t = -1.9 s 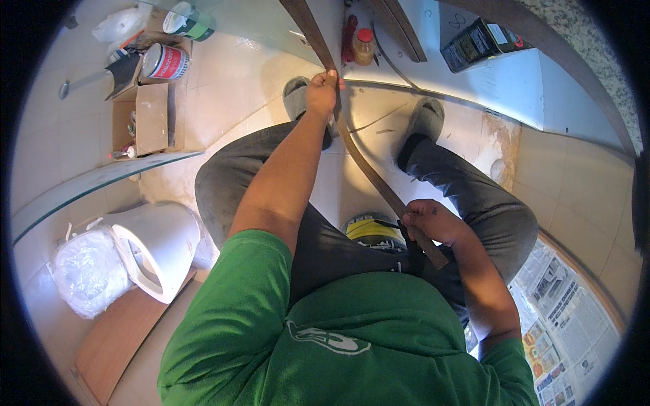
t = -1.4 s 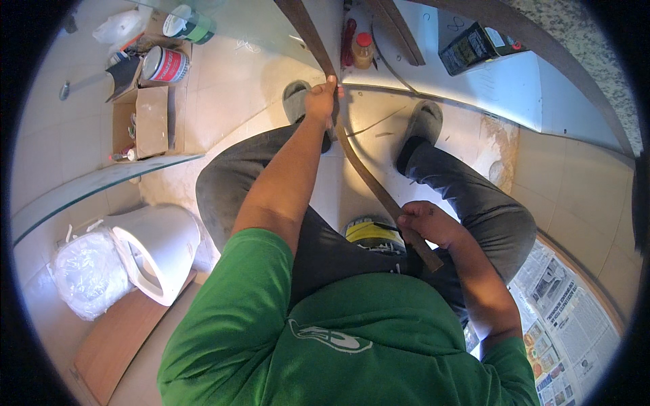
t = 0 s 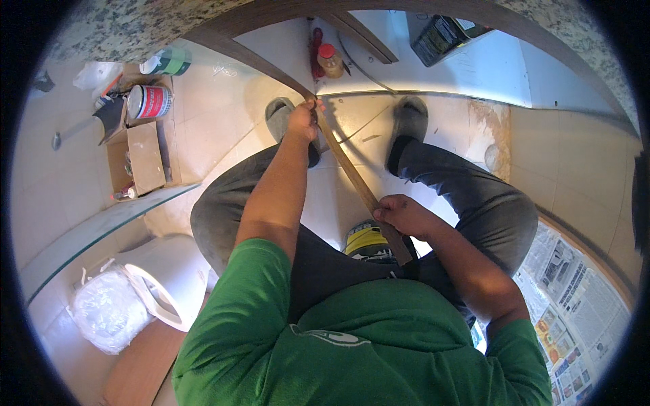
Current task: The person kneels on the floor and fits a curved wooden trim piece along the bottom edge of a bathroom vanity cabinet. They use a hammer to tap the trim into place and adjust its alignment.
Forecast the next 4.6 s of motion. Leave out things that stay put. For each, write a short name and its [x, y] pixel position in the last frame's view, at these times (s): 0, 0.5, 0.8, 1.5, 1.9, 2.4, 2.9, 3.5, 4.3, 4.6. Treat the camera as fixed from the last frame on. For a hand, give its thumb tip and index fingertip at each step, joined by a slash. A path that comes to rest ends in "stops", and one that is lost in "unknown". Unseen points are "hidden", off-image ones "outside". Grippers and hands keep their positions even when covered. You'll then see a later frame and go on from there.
brown wood-grain trim strip: [340, 157] [343, 158] [348, 169] [337, 180] [332, 180] [316, 183] [323, 156] [328, 162] [329, 158] [329, 154]
left hand: [310, 99]/[318, 100] [311, 100]/[315, 97] [309, 106]/[316, 107] [313, 136]/[306, 139] [311, 137]/[302, 140] [318, 143]/[318, 142] [327, 152]/[327, 141] [330, 127]/[333, 132] [316, 105]/[319, 106] [315, 101]/[319, 104]
right hand: [375, 213]/[379, 221] [372, 213]/[375, 219] [365, 220]/[369, 226] [337, 231]/[340, 247] [342, 233]/[347, 238] [347, 222]/[351, 222] [338, 222]/[342, 170] [334, 206]/[335, 204] [506, 215]/[510, 209] [506, 211]/[509, 207]

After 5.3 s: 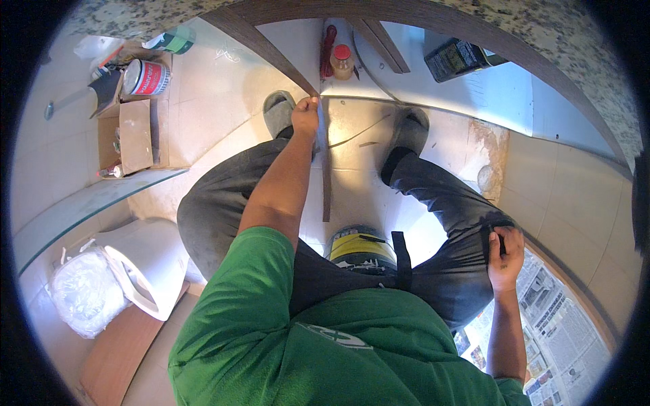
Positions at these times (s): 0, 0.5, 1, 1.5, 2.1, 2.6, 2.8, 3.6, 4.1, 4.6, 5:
brown wood-grain trim strip: [326, 157] [326, 151] [323, 151] [300, 397] stops
left hand: [316, 99]/[318, 102] [317, 98]/[313, 100] [315, 99]/[309, 100] [315, 91]/[302, 87] [295, 66]/[286, 62] [359, 76]/[309, 67] [347, 60]/[298, 57] [267, 59]/[278, 82] [314, 111]/[313, 96] [323, 121]/[319, 114] [326, 133]/[312, 119]

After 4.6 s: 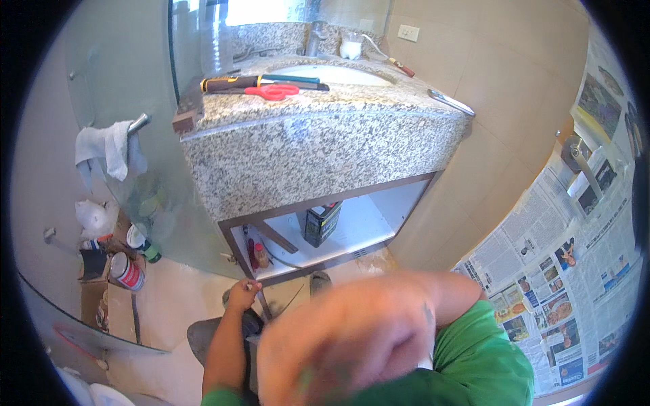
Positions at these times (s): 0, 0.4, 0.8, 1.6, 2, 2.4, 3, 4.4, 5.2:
claw hammer with teal handle: [272, 77] [272, 77] [272, 77] [272, 77] [291, 72] [298, 59] [395, 36] [237, 233] [239, 242]
left hand: [258, 287]/[256, 287] [262, 292]/[253, 291] [271, 299]/[262, 302] [265, 305]/[256, 306] [270, 294]/[262, 298] [264, 277]/[260, 281] [223, 234]/[219, 230] [217, 231]/[212, 235] [223, 237]/[216, 245]
right hand: [325, 385]/outside [321, 357]/[303, 368] [327, 329]/[339, 341] [301, 245]/[293, 240] [281, 71]/[286, 70] [291, 62]/[293, 61] [384, 31]/[388, 23] [252, 238]/[257, 225] [251, 247]/[267, 238]

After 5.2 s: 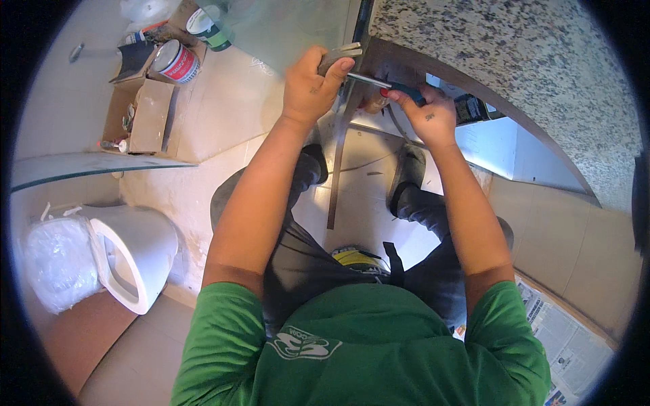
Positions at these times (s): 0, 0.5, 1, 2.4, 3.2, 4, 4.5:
claw hammer with teal handle: [378, 82] [365, 110] [375, 111] [391, 156] [384, 144] [380, 141] [375, 143]
left hand: [356, 61]/[332, 65] [339, 93]/[327, 98] [351, 97]/[340, 99] [333, 110]/[323, 116] [288, 45]/[298, 67] stops
right hand: [389, 95]/[414, 92] [373, 119]/[394, 117] [388, 118]/[408, 113] [381, 159]/[383, 155] [370, 145]/[377, 144] [364, 145]/[372, 143] [360, 149]/[368, 146]

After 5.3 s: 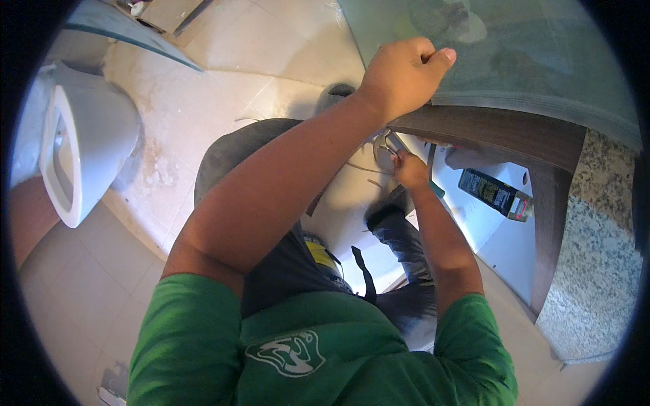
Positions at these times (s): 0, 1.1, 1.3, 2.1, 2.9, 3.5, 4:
claw hammer with teal handle: [408, 166] [409, 173] [413, 182] [412, 173] [431, 174] [434, 184] [447, 190]
left hand: [456, 57]/[431, 74] [452, 58]/[429, 75] [445, 62]/[428, 75] [441, 140]/[423, 129] [439, 138]/[428, 127] [445, 141]/[432, 127] [462, 141]/[456, 128]
right hand: [391, 159]/[396, 160] [392, 166]/[399, 167] [397, 176]/[405, 177] [395, 169]/[397, 167] [412, 169]/[418, 168] [416, 182]/[424, 182] [433, 183]/[442, 189]

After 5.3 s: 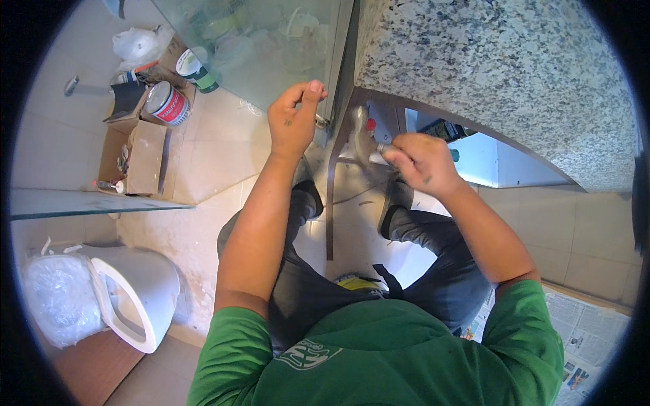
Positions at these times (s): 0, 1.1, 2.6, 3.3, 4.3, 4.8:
claw hammer with teal handle: [402, 151] [477, 242] [479, 244] [480, 247] [544, 206] [543, 186]
left hand: [316, 85]/[320, 88] [364, 86]/[348, 70] [363, 93]/[319, 61] [384, 90]/[334, 53] [285, 188]/[267, 191] [240, 177]/[229, 173]
right hand: [389, 146]/[398, 144] [465, 242]/[474, 244] [464, 245]/[470, 244] [466, 248]/[471, 247] [551, 205]/[550, 200] [552, 184]/[550, 181]

